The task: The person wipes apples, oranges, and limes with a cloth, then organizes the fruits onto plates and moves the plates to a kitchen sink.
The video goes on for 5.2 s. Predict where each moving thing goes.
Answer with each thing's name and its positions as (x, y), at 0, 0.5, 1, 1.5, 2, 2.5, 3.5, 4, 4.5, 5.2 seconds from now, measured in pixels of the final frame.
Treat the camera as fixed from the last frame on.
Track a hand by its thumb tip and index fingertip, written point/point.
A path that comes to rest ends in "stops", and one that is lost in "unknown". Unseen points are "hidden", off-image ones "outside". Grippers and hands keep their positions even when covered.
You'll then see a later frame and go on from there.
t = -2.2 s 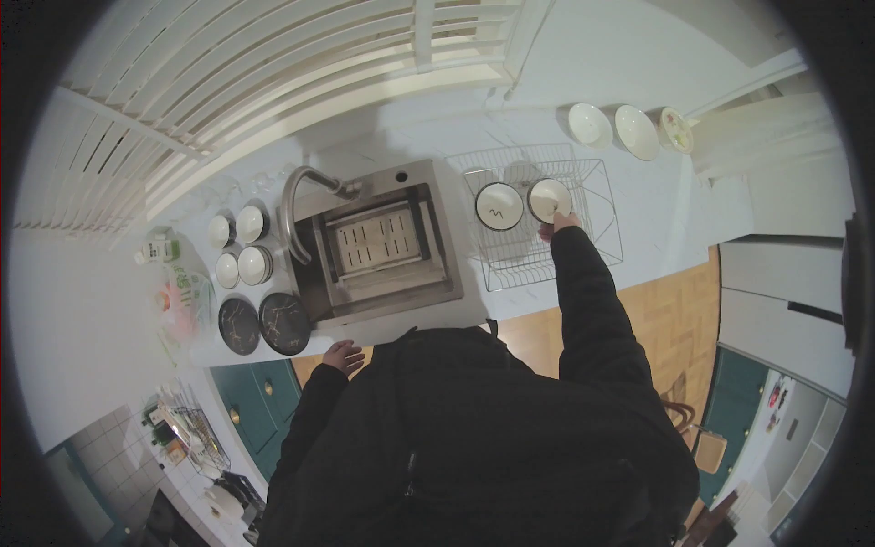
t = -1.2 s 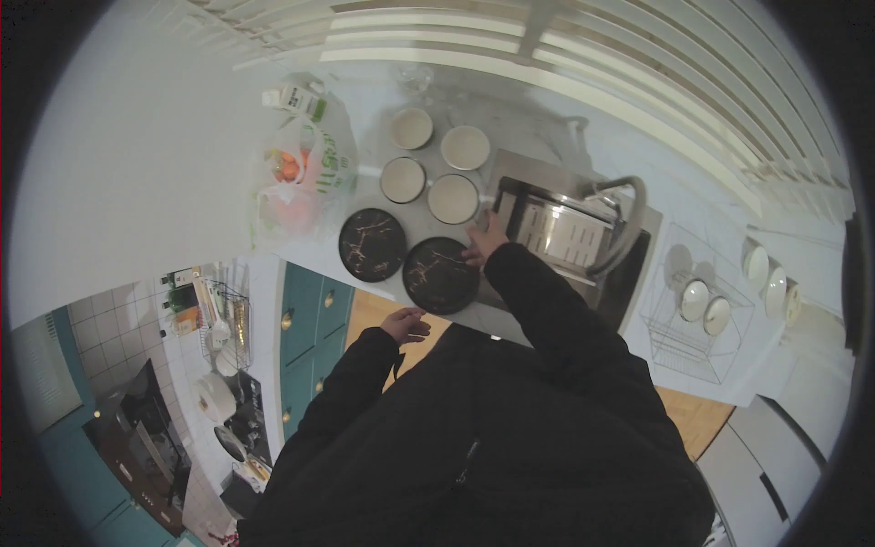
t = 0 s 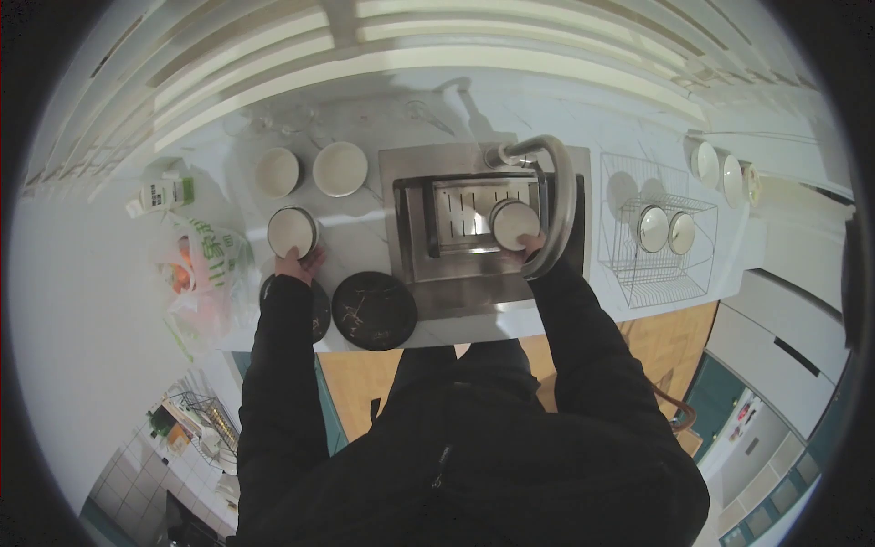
white bowl with dark rim: (291, 232) (395, 252) (438, 221) (468, 221) stops
dark bowl with white inside: (278, 172) (278, 172) (278, 172) (278, 172) (278, 173) (306, 285) (500, 345) (682, 349) (715, 336) (738, 265)
dark bowl with white inside: (339, 170) (339, 170) (339, 170) (339, 170) (339, 170) (339, 170) (597, 364) (692, 353) (711, 314) (728, 227)
left hand: (297, 246)/(292, 243) (382, 261)/(367, 256) (437, 232)/(428, 237) (460, 232)/(449, 234) (287, 191)/(302, 200) (305, 286)/(305, 276) (498, 362)/(480, 340) (678, 361)/(669, 338) (710, 337)/(704, 313) (732, 276)/(720, 269)
right hand: (516, 241)/(519, 222) (522, 233)/(527, 218) (547, 265)/(548, 253) (539, 298)/(537, 285) (512, 301)/(510, 290) (395, 213)/(401, 202) (614, 366)/(608, 348) (687, 364)/(684, 354) (707, 329)/(706, 320) (737, 238)/(731, 234)

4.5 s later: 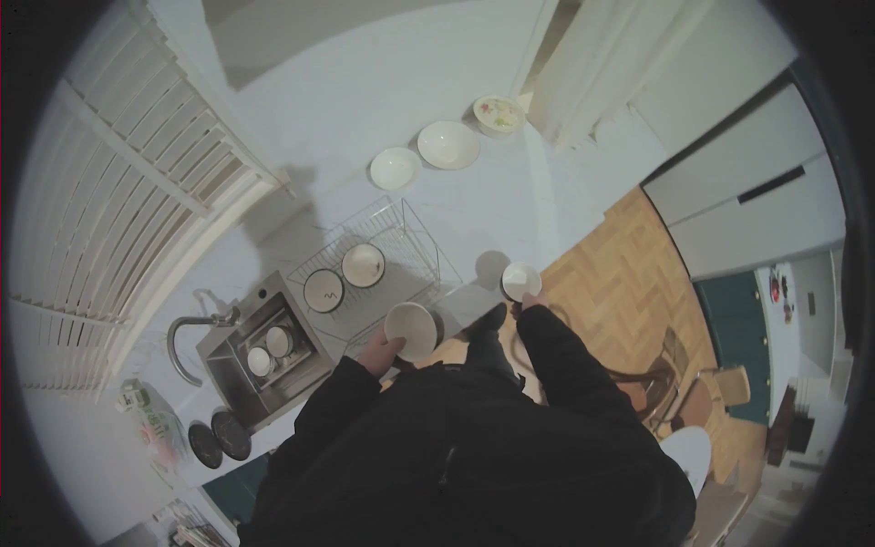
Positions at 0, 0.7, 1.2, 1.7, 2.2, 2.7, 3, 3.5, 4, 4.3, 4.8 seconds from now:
dark bowl with white inside: (412, 331) (474, 216) (427, 219) (448, 211) stops
dark bowl with white inside: (520, 282) (483, 181) stops
small white plate: hidden hidden hidden (627, 531) (627, 531) (627, 531) (627, 531) (627, 531) (627, 531) (625, 531) (600, 536)
left hand: (403, 338)/(400, 316) (479, 230)/(468, 238) (440, 235)/(435, 236) (527, 274)/(524, 279) (709, 437)/(693, 449) outside outside (630, 520)/(624, 518) (625, 528)/(621, 524) (625, 529)/(624, 524) (599, 536)/(599, 525)
right hand: (527, 301)/(530, 290) (500, 180)/(500, 181) (577, 269)/(576, 269) (569, 384)/(565, 379) (558, 457)/(557, 451) outside outside/(482, 546) outside outside outside outside

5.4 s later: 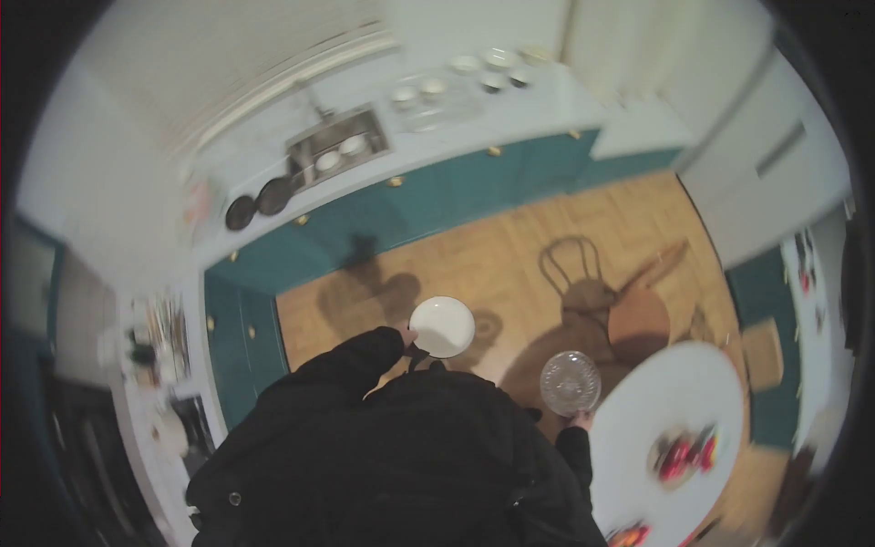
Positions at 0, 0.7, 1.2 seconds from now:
small white plate: (442, 327) (306, 283) (252, 216)
small clear glass plate: (570, 383) (423, 234) (342, 178)
left hand: (417, 335)/(417, 331) (299, 297)/(298, 302) (251, 229)/(253, 237)
right hand: (581, 408)/(587, 406) (447, 224)/(446, 226) (366, 170)/(367, 167)

